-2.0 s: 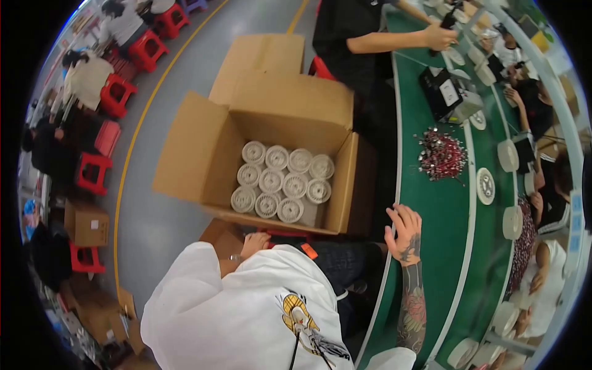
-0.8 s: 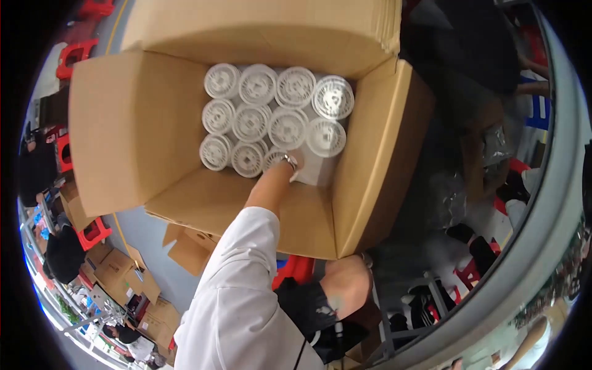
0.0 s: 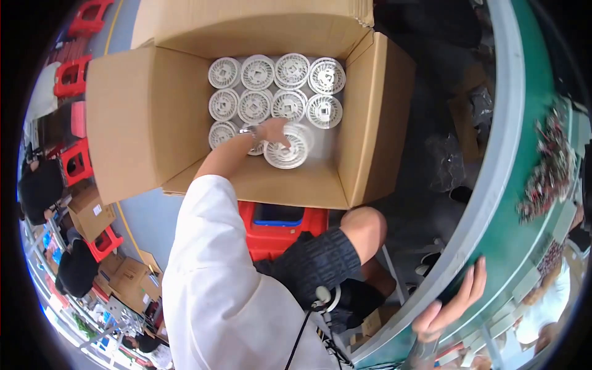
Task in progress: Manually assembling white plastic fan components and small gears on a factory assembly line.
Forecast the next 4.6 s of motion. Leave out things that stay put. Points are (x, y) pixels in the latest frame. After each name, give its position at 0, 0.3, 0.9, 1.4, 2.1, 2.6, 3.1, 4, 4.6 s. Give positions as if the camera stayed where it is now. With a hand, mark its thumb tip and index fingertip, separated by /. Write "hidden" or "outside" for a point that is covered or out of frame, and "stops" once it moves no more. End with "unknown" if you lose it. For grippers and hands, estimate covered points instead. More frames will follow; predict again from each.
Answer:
stack of white plastic fan grilles: (287, 146) (302, 129) (513, 279) (516, 267) stops
stack of white plastic fan grilles: (324, 111) (324, 111) (324, 111) (324, 111) (324, 111) (323, 112) (325, 108) (466, 368) (482, 304)
left hand: (282, 146)/(285, 131) (287, 127)/(294, 100) (498, 266)/(512, 295) (462, 260)/(520, 275) (310, 127)/(307, 135) (321, 113)/(317, 116) (325, 108)/(315, 108) (444, 355)/(503, 359) (455, 294)/(482, 310)
right hand: (442, 304)/(475, 271) (434, 285)/(468, 254) (403, 299)/(414, 301) (409, 295)/(419, 299) (400, 298)/(413, 278) (401, 300)/(403, 293) (401, 305)/(404, 292) (432, 243)/(446, 219) (395, 220)/(407, 200)

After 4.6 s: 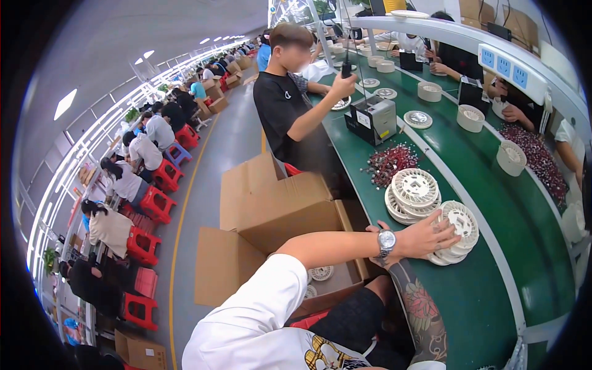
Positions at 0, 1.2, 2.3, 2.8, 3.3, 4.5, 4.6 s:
stack of white plastic fan grilles: (318, 272) (318, 272) (318, 272) (318, 272) (322, 273) (315, 289) (319, 289)
left hand: (434, 252)/(458, 233) (427, 255)/(446, 231) (272, 267)/(261, 263) (307, 284)/(306, 281) (330, 278)/(332, 276) (323, 292)/(326, 288) (322, 293)/(325, 285)
right hand: (364, 253)/(360, 240) (398, 232)/(375, 222) (370, 247)/(366, 227) (376, 250)/(371, 231) (374, 254)/(378, 250) (378, 264)/(379, 253) (377, 263)/(376, 252)

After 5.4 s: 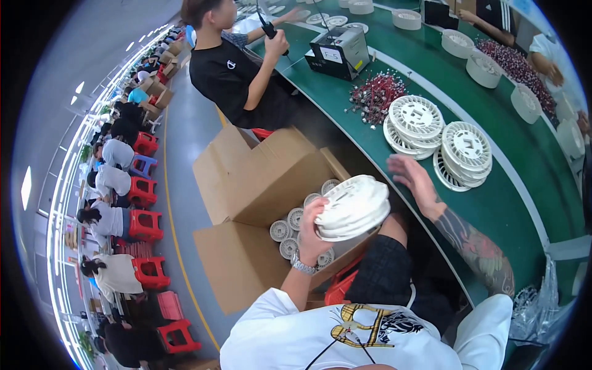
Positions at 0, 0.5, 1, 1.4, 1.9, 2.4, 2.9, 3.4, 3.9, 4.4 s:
stack of white plastic fan grilles: (352, 208) (465, 232) (479, 203) (470, 214) (435, 186) (429, 170) (428, 166) (430, 166) (423, 166) (423, 166)
left hand: (343, 225)/(321, 204) (450, 242)/(460, 247) (456, 244)/(462, 176) (459, 252)/(459, 193) (438, 219)/(421, 182) (435, 202)/(414, 161) (434, 204)/(413, 159) (432, 202)/(413, 154) (442, 242)/(446, 229) (466, 238)/(469, 206)
right hand: (402, 166)/(392, 159) (481, 203)/(465, 198) (496, 196)/(495, 181) (487, 205)/(489, 197) (450, 177)/(462, 173) (448, 200)/(465, 183) (463, 183)/(466, 174) (464, 173)/(461, 165) (478, 103)/(480, 96) (449, 110)/(459, 108)

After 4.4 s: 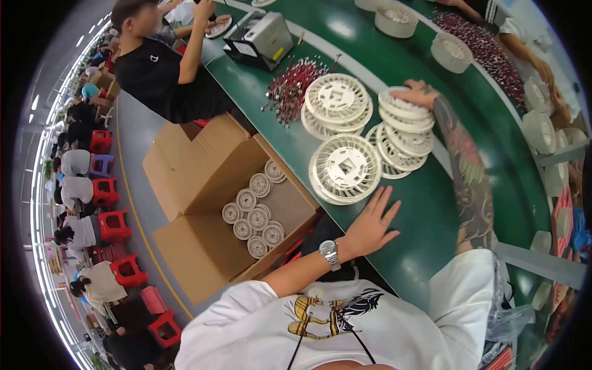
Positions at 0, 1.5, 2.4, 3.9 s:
single white plastic fan grille: hidden (411, 141) (417, 219) (411, 213)
left hand: (397, 233)/(401, 202) (388, 171)/(397, 152) (404, 238)/(417, 233) (400, 239)/(402, 232)
right hand: (388, 93)/(403, 88) (477, 234)/(482, 219) (456, 284)/(460, 284) (426, 253)/(430, 252)

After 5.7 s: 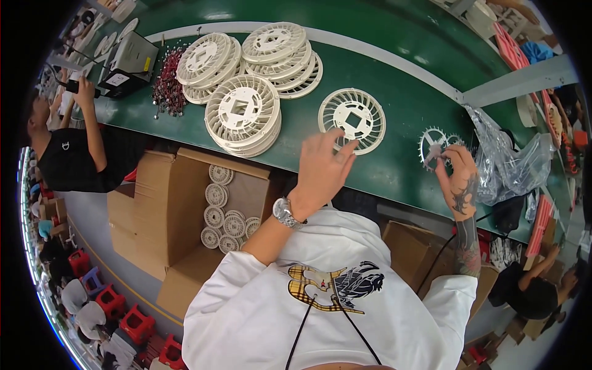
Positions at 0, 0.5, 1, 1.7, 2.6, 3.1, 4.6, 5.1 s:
single white plastic fan grille: (352, 121) (355, 122) (376, 142) (381, 148) stops
small shiny toothed gear: (438, 149) (436, 146) (415, 147) (387, 146) (385, 148) (384, 150) (384, 147) (378, 145)
left hand: (349, 155)/(354, 142) (347, 154)/(354, 137) (360, 175)/(367, 154) (366, 178)/(367, 162) (366, 180)/(365, 166) stops
right hand: (442, 161)/(446, 155) (441, 159)/(445, 153) (427, 157)/(430, 148) (403, 153)/(401, 141) (399, 156)/(397, 144) (399, 157)/(399, 145) (399, 157)/(397, 147) (381, 150)/(386, 117)

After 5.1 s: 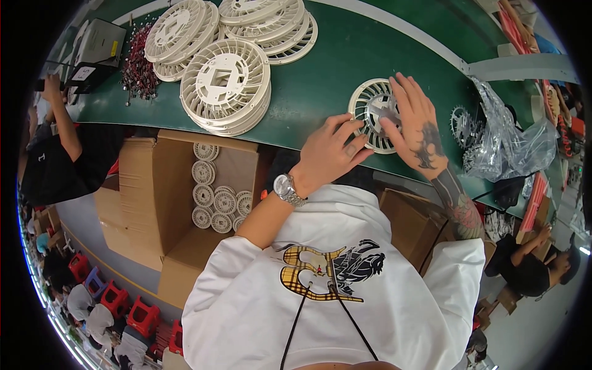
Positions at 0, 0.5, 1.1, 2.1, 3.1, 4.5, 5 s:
single white plastic fan grille: (381, 116) (382, 119) (383, 119) (381, 118) (382, 119) (386, 104) outside
left hand: (366, 151)/(364, 139) (367, 155)/(364, 139) (366, 156)/(363, 139) (365, 154)/(365, 141) (365, 154)/(362, 142) (291, 154)/(272, 138) (256, 125)/(246, 104)
right hand: (385, 120)/(392, 83) (386, 121)/(390, 84) (404, 131)/(406, 120) (377, 133)/(383, 88) (405, 131)/(405, 117) (377, 135)/(381, 94) outside

